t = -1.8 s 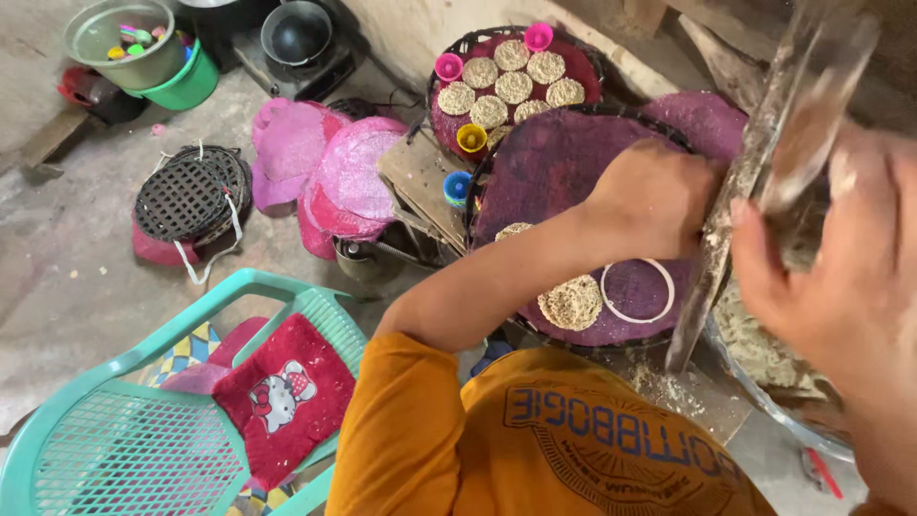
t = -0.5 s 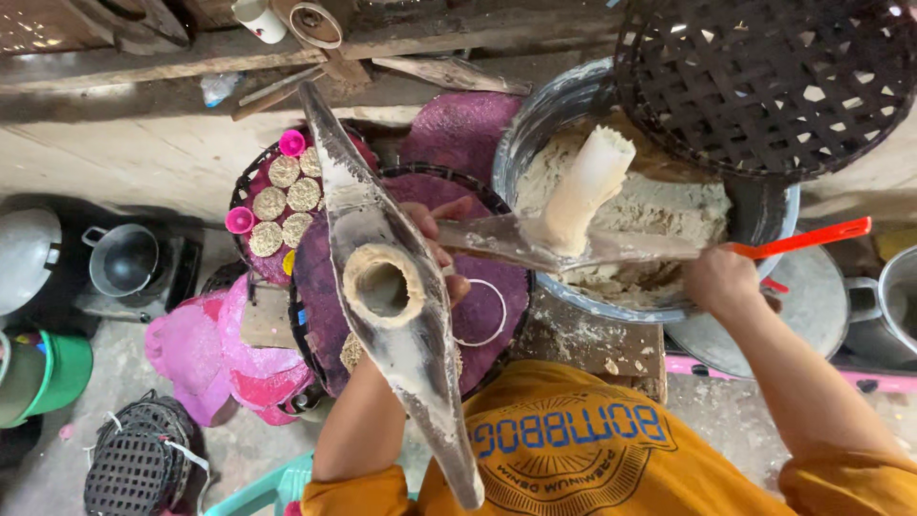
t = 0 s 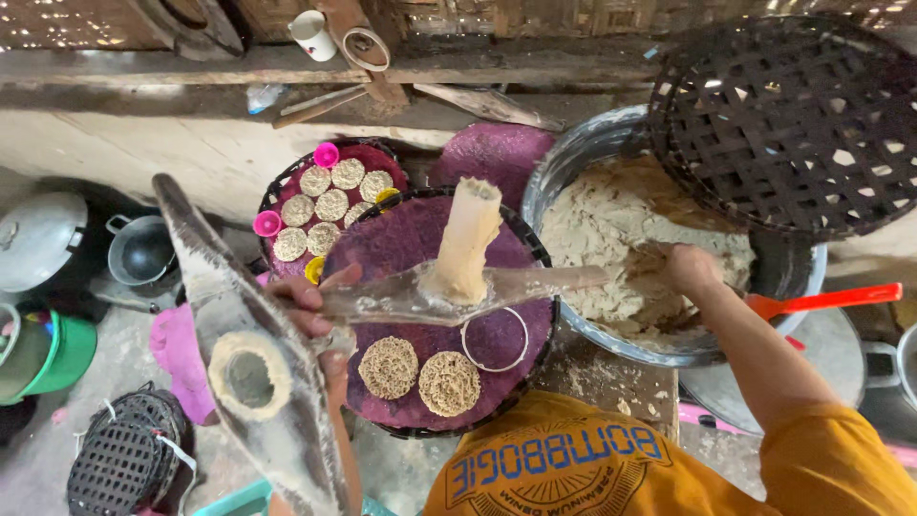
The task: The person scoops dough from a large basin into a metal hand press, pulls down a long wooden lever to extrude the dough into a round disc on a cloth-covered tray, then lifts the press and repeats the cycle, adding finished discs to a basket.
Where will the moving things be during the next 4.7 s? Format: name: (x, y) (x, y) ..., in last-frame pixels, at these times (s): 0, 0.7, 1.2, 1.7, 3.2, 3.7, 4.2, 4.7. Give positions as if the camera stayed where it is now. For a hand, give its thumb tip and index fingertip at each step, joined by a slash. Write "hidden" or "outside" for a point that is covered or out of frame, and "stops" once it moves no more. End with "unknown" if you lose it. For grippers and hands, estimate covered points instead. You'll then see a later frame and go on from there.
dough press barrel with two handles: (246, 376) (326, 367) (605, 285) (595, 266) (576, 248) (585, 254) (608, 237) (586, 229)
wooden press plunger with handles: (456, 290) (481, 340) (652, 328) (629, 307) (613, 295) (616, 307) (646, 306) (627, 301)
long metal dough spatula: (656, 254) (631, 271) (795, 282) (756, 279) (771, 215) (802, 254) (695, 234) (711, 249)
left hand: (333, 373)/(305, 335) (417, 373)/(380, 319) (602, 305)/(603, 259) (594, 258)/(585, 235) (584, 241)/(576, 207) (579, 255)/(574, 234) (609, 189)/(630, 178) (604, 199)/(591, 171)
right hand: (637, 258)/(647, 244) (643, 280)/(639, 272) (838, 298)/(779, 291) (719, 329)/(695, 273) (791, 228)/(800, 198) (694, 276)/(661, 244) (701, 255)/(696, 239) (713, 258)/(733, 249)

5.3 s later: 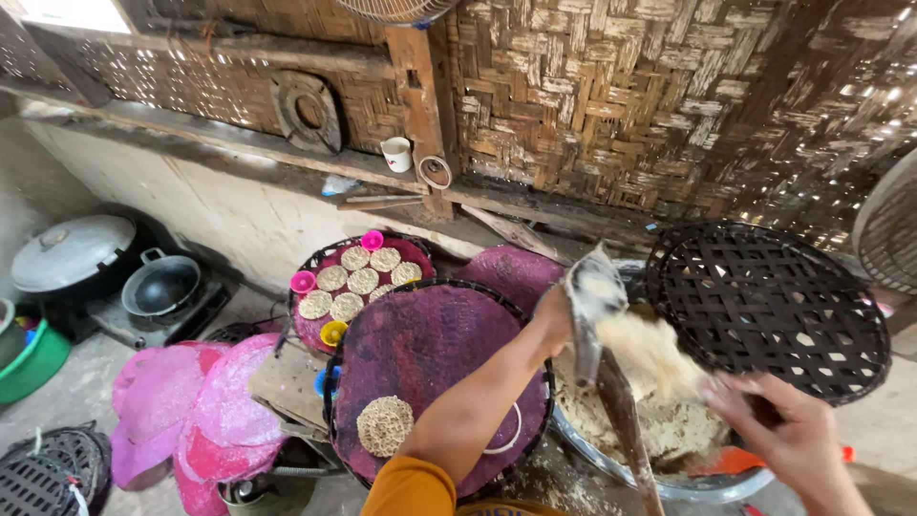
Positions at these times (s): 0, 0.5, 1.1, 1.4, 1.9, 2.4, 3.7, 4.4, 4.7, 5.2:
dough press barrel with two handles: (592, 298) (480, 294) (472, 380) (474, 384) (480, 379) (520, 413) (515, 422) (504, 421) (516, 372) hidden
wooden press plunger with handles: (619, 401) (606, 403) (580, 358) (525, 371) (539, 347) (572, 359) (551, 401) (531, 399) (541, 341) (337, 398)
long metal dough spatula: (712, 388) hidden hidden hidden hidden hidden hidden hidden hidden (668, 448)
left hand: (617, 307)/(619, 287) (527, 331)/(532, 287) (489, 399)/(491, 360) (495, 409)/(492, 366) (481, 415)/(493, 326) (465, 309)/(464, 237) (417, 292)/(457, 290) (391, 291)/(443, 272) (480, 381)/(478, 327) (377, 407)/(378, 366)
right hand: (719, 396)/(723, 376) (654, 429)/(601, 406) (572, 430)/(602, 311) (532, 446)/(542, 355) (633, 444)/(542, 430) (652, 432)/(599, 475) (623, 464)/(626, 465) (594, 454)/(595, 468) (575, 404)/(565, 400) (515, 403)/(528, 400)

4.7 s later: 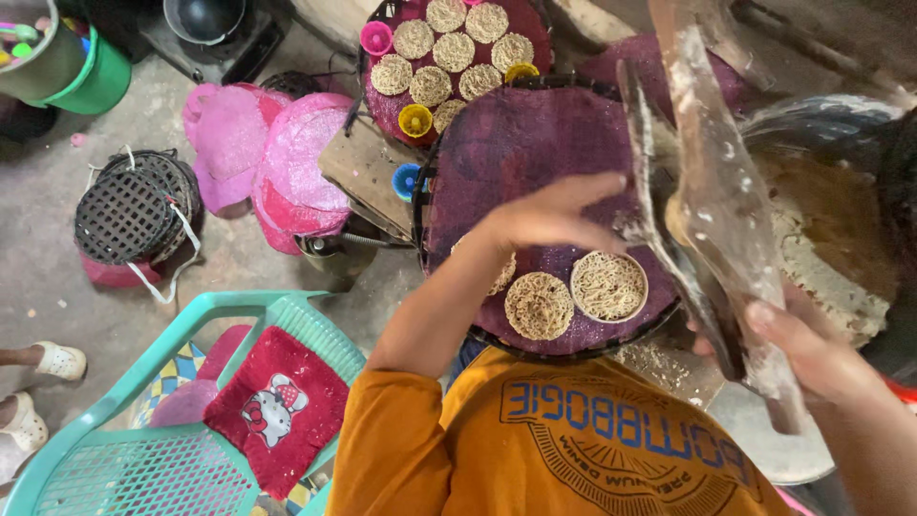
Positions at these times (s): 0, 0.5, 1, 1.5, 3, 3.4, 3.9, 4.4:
dough press barrel with two handles: (668, 236) hidden hidden hidden (591, 225) (555, 225) (584, 230) (574, 175)
wooden press plunger with handles: (724, 208) (462, 240) (451, 242) (446, 247) (633, 196) (582, 195) (616, 211) (616, 154)
white ring mold: (609, 285) (610, 287) (612, 291) (565, 228) (551, 238) stops
left hand: (637, 251)/(641, 171) (511, 262)/(514, 207) (512, 264)/(508, 206) (509, 257)/(504, 199) (462, 61)/(529, 22) (420, 60)/(479, 22) (456, 80)/(510, 66) (485, 119)/(527, 46)
right hand: (753, 307)/(714, 280) (650, 270)/(664, 267) (651, 280)/(666, 280) (595, 210)/(610, 210) (703, 222)/(680, 271) (647, 220)/(642, 269) (680, 236)/(684, 275) (673, 219)/(646, 256)

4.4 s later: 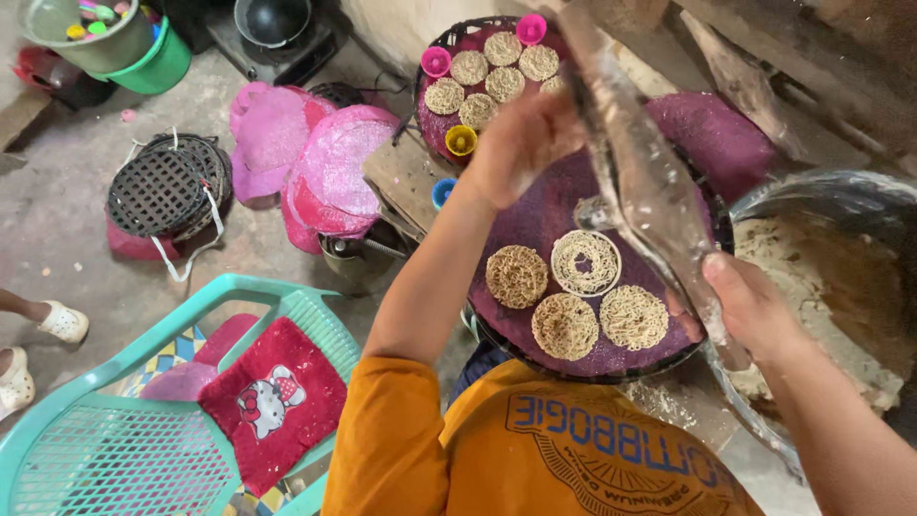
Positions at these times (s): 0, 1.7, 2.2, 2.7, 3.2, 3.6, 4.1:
dough press barrel with two handles: (613, 208) (670, 200) (649, 138) (630, 260) (527, 240) (523, 229) (529, 228)
wooden press plunger with handles: (656, 193) outside outside (816, 307) (681, 306) (673, 299) (673, 304)
left hand: (549, 141)/(593, 85) (684, 217)/(753, 113) (681, 171)/(761, 9) (685, 319)/(696, 229) (588, 276)/(575, 255) stops
right hand: (704, 260)/(673, 293) outside outside (854, 341)/(882, 325) (747, 389)/(786, 367) (683, 376)/(714, 360) (675, 402)/(725, 354)

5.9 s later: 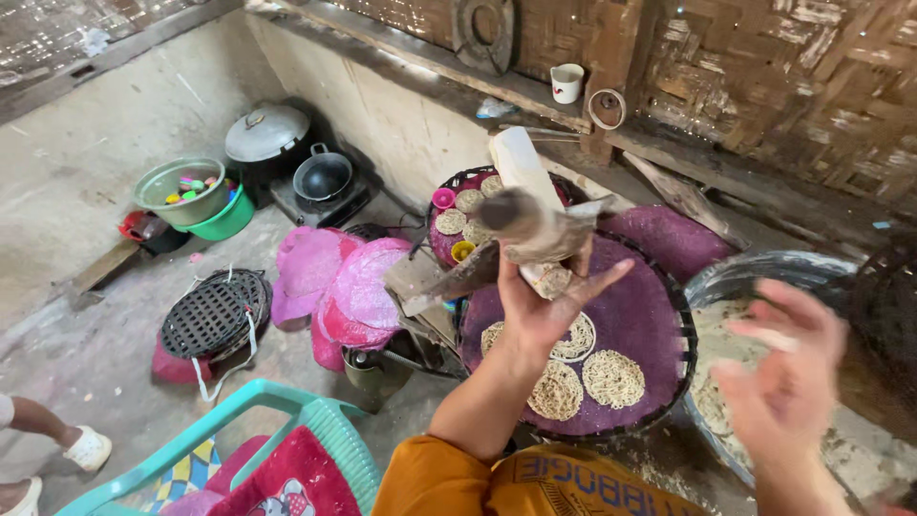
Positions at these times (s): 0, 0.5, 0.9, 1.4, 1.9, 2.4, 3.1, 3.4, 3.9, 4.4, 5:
dough press barrel with two handles: (484, 269) (490, 295) (503, 309) (509, 312) (517, 292) (517, 291) (505, 284) (467, 286) (460, 285) (462, 283) (523, 287)
wooden press plunger with handles: (542, 226) (532, 245) (544, 269) (561, 274) (566, 247) (569, 252) (542, 240) (464, 241) (460, 235) (479, 236) (619, 251)
left hand: (505, 236)/(544, 222) (511, 259)/(575, 237) (529, 263)/(596, 246) (547, 266)/(601, 252) (546, 262)/(605, 251) (545, 263)/(605, 255) (526, 259)/(574, 240) (477, 247)/(504, 230) (482, 243)/(506, 227) (493, 241)/(524, 224) (529, 260)/(611, 257)
right hand: (709, 357)/(724, 328) (593, 319)/(597, 295) (596, 323)/(600, 305) (600, 318)/(602, 303) (604, 331)/(612, 305) (598, 334)/(615, 304) (649, 363)/(654, 328) (741, 446)/(726, 442) (732, 488)/(713, 468) (706, 476)/(699, 455) (595, 338)/(607, 324)

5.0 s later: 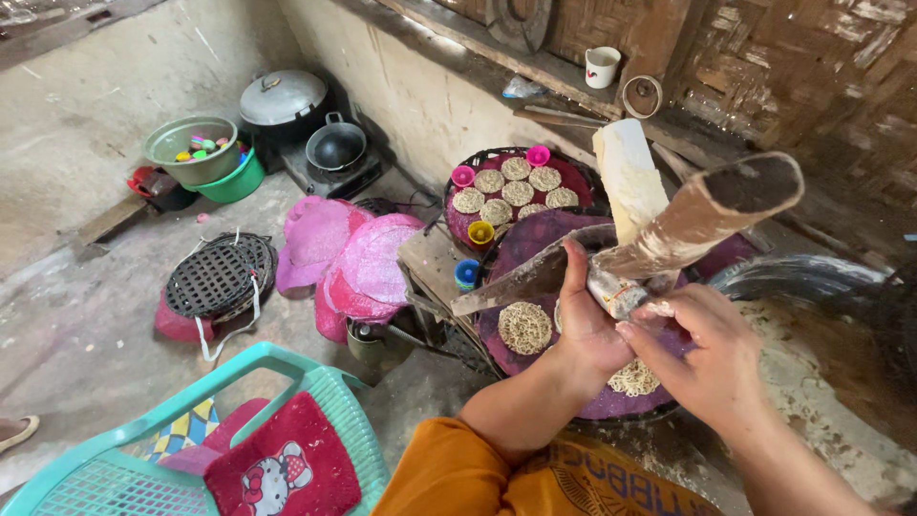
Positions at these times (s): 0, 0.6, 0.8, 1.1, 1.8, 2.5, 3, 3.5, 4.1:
dough press barrel with two handles: (556, 269) (556, 268) (560, 269) (562, 268) (562, 268) (516, 265) (423, 264) (413, 263) (488, 222)
wooden press plunger with handles: (659, 241) (668, 253) (686, 260) (696, 273) (696, 273) (550, 221) (393, 220) (375, 234) (605, 265)
left hand: (563, 243)/(651, 246) (567, 240)/(620, 249) (575, 245)/(611, 263) (577, 245)/(615, 264) (577, 243)/(616, 263) (549, 231)/(586, 214) (425, 224)/(439, 208) (396, 228)/(412, 202) (488, 248)/(510, 244)
right hand: (632, 325)/(646, 312) (637, 325)/(647, 311) (641, 326)/(649, 311) (643, 324)/(649, 314) (656, 331)/(663, 319) (668, 362)/(689, 351) unknown

